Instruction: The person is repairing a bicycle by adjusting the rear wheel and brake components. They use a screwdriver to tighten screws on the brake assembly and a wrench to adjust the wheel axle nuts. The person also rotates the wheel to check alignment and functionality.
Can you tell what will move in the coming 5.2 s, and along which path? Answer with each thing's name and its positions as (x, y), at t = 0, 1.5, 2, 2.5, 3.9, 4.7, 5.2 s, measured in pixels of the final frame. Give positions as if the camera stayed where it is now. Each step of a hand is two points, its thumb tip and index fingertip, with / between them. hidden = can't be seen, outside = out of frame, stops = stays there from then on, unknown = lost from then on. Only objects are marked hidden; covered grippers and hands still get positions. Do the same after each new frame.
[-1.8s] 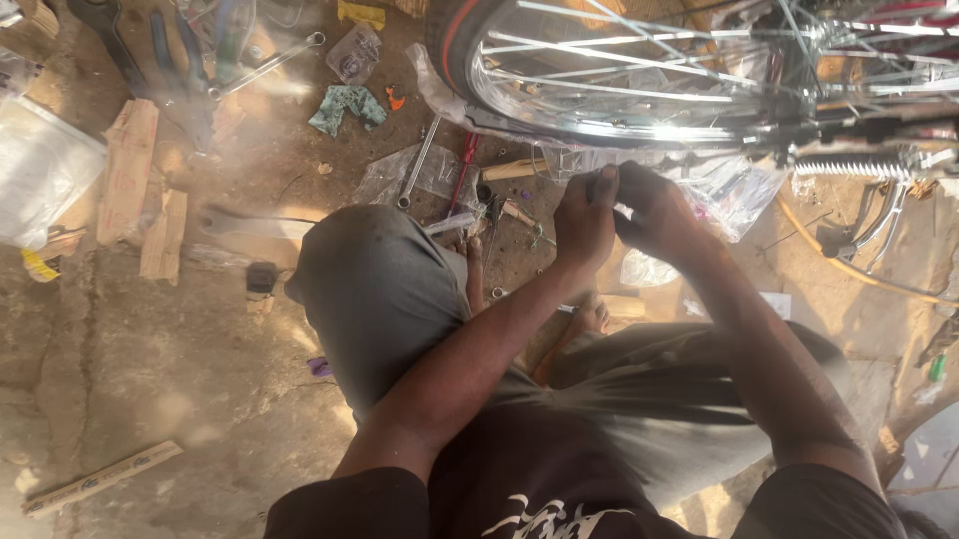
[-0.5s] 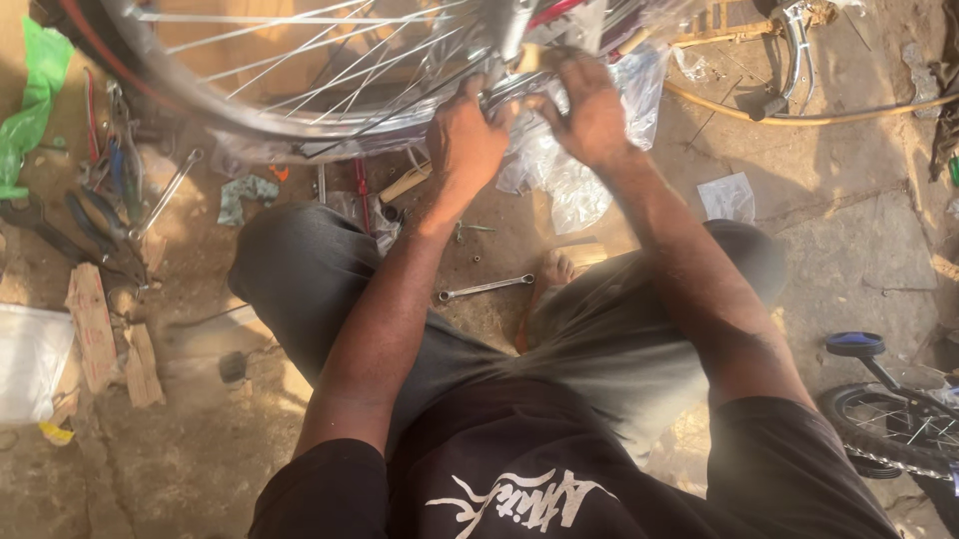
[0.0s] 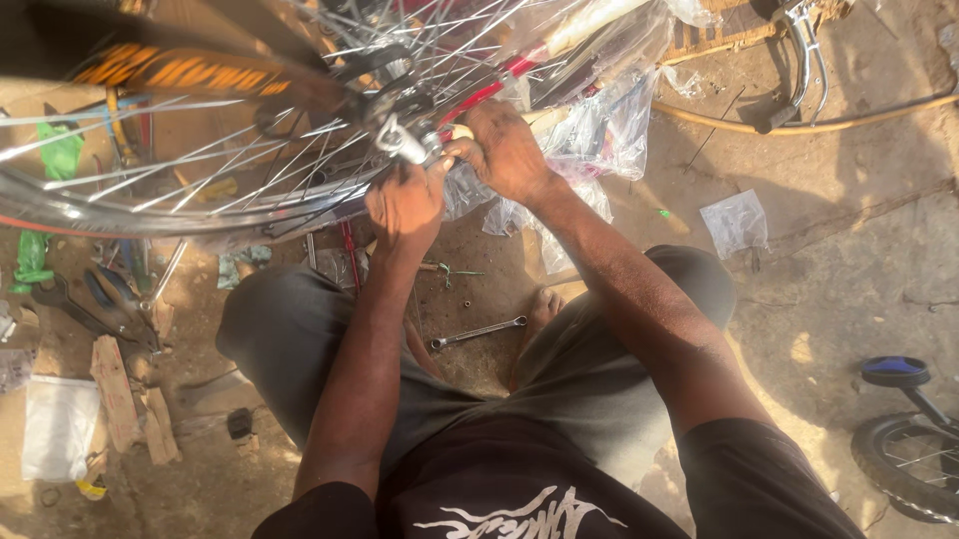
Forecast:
metal pliers: hidden hidden hidden hidden (607, 127) outside outside
left hand: (448, 160)/(424, 173) (384, 34)/(376, 32) (349, 123)/(343, 112) (355, 110)/(341, 95) outside outside outside
right hand: (449, 150)/(460, 125) (473, 151)/(472, 147) (454, 91)/(456, 84) (458, 94)/(460, 87) (568, 150)/(557, 120) outside outside

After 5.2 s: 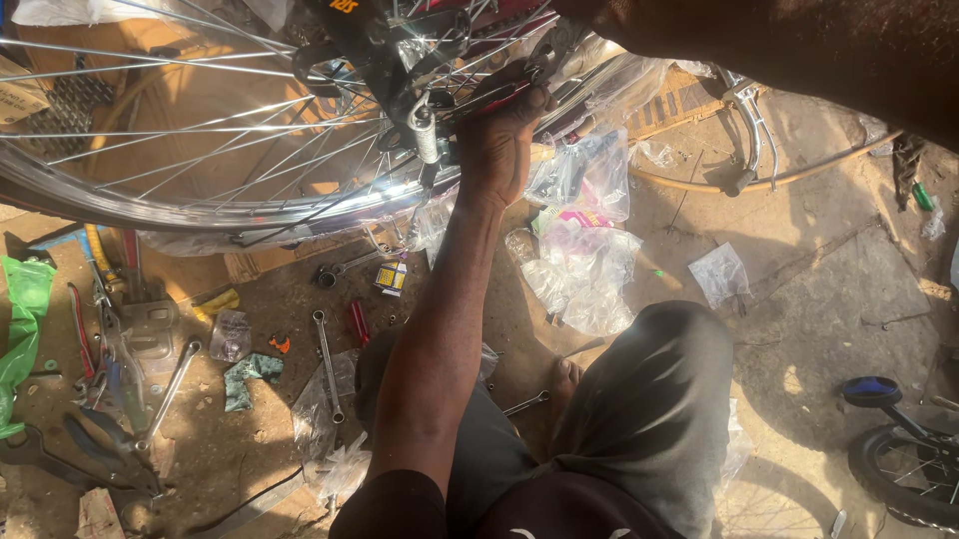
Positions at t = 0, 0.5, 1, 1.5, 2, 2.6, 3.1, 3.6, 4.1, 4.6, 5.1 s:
metal pliers: (554, 48) (553, 44) (559, 42) (554, 48) (552, 48) (643, 106) (572, 174) (558, 209) (554, 253) (551, 262) (548, 271)
small metal clamp: hidden hidden hidden hidden hidden (537, 92) (519, 101) (518, 96) stops
left hand: (535, 96)/(528, 65) (537, 91)/(531, 67) (536, 92)/(529, 63) (535, 94)/(530, 69) (540, 95)/(531, 61) (481, 100)/(506, 82) (467, 93)/(481, 73) (462, 95)/(473, 63) (518, 193)/(536, 169) (547, 273)/(552, 269) (531, 284)/(541, 286)
right hand: (623, 39)/(608, 11) (619, 29)/(609, 9) (611, 30)/(603, 16) (598, 32)/(594, 27) (596, 23)/(596, 25) (635, 135)/(623, 132) (564, 205)/(555, 161) (570, 226)/(566, 199) (542, 241)/(538, 221) (571, 301)/(571, 291) (567, 298)/(559, 284)

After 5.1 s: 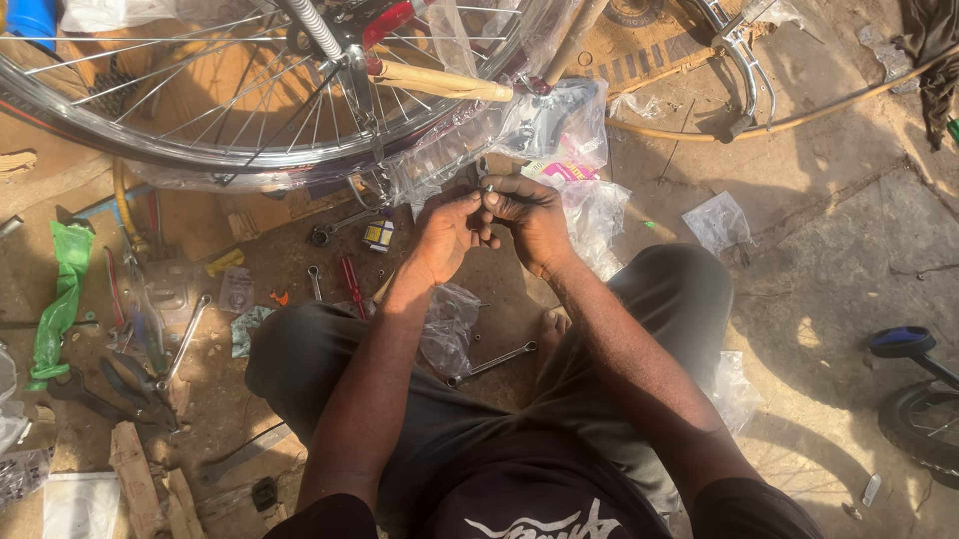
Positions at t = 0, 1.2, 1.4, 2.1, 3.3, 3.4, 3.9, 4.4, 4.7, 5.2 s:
left hand: (470, 197)/(482, 201) (474, 184)/(476, 203) (473, 186)/(474, 204) (478, 196)/(477, 206) (468, 205)/(465, 207) (473, 196)/(468, 194) (442, 59)/(442, 52) (416, 28)/(423, 20) (394, 31)/(410, 18) (391, 26)/(405, 12)
right hand: (491, 197)/(485, 186) (494, 197)/(492, 186) (494, 191)/(495, 192) (480, 207)/(482, 199) (481, 220)/(480, 197) (475, 212)/(474, 194) (485, 29)/(482, 40) (427, 19)/(440, 13) (415, 14)/(423, 13) (401, 5)/(422, 11)

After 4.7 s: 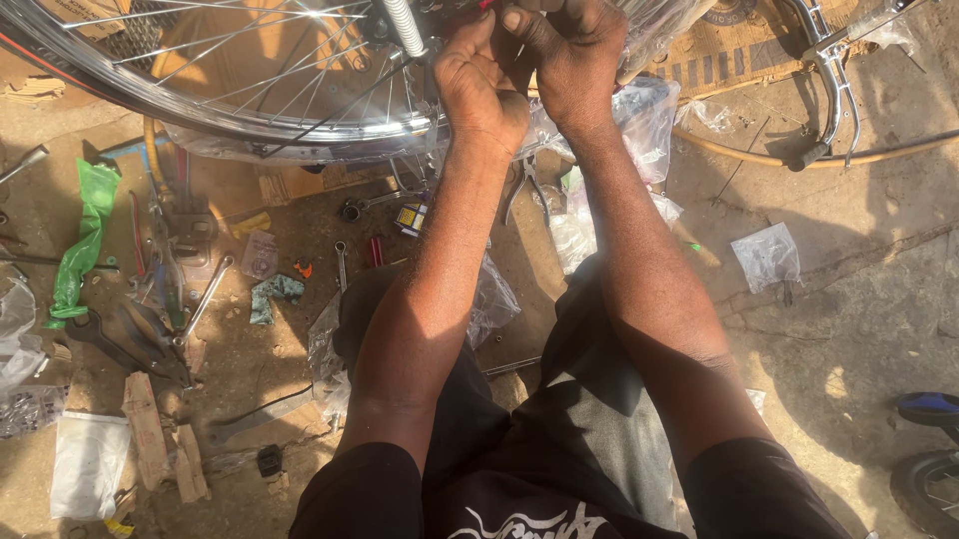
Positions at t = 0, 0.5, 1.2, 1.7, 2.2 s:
small metal clamp: hidden hidden hidden (494, 24) (491, 57)
left hand: (476, 22)/(497, 8) (477, 18)/(493, 3) (511, 26)/outside (494, 71)/outside (494, 96)/(477, 41)
right hand: (510, 13)/(520, 13) (496, 0)/(519, 10) outside (487, 56)/(510, 16) (481, 80)/(507, 36)

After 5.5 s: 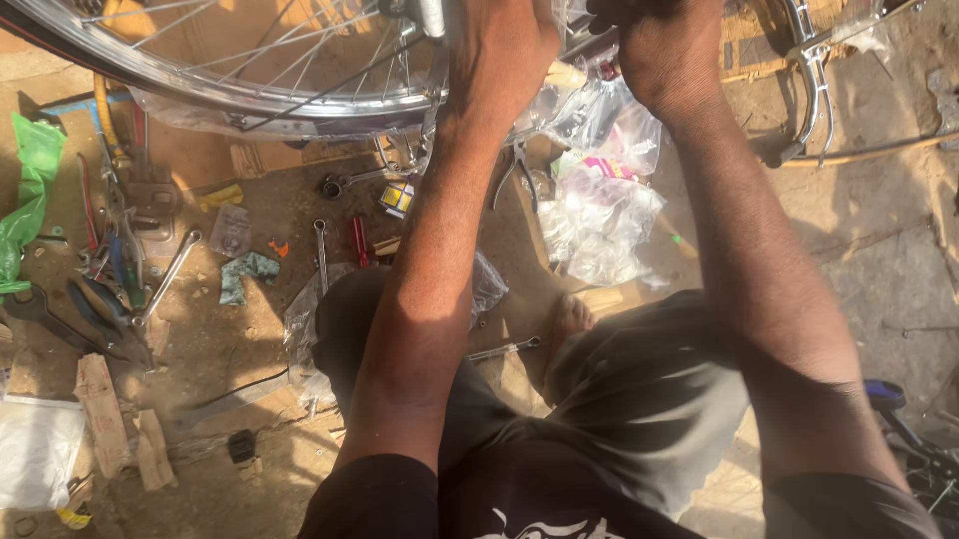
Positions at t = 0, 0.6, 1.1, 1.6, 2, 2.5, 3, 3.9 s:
left hand: outside/(531, 0) outside outside outside outside outside outside outside
right hand: outside/(603, 2) outside outside outside outside outside outside outside

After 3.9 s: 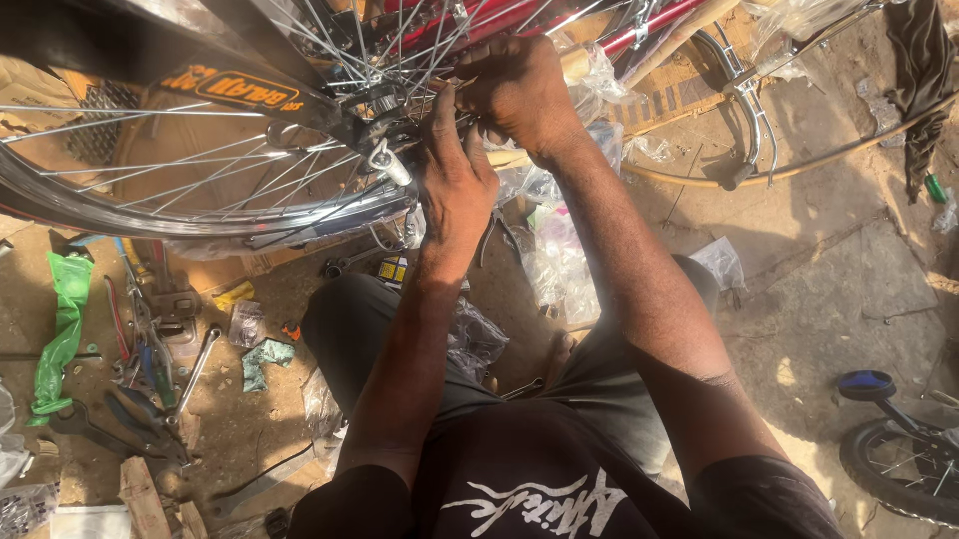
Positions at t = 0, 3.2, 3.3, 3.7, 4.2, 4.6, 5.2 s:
red screwdriver: hidden hidden hidden hidden (546, 286) (536, 200) (528, 160)
right hand: (471, 94)/(466, 75) (401, 302)/(393, 300) (370, 348)/(359, 321) (377, 333)/(378, 329) (557, 294)/(564, 266) (561, 295)/(574, 260) (563, 293)/(558, 259)

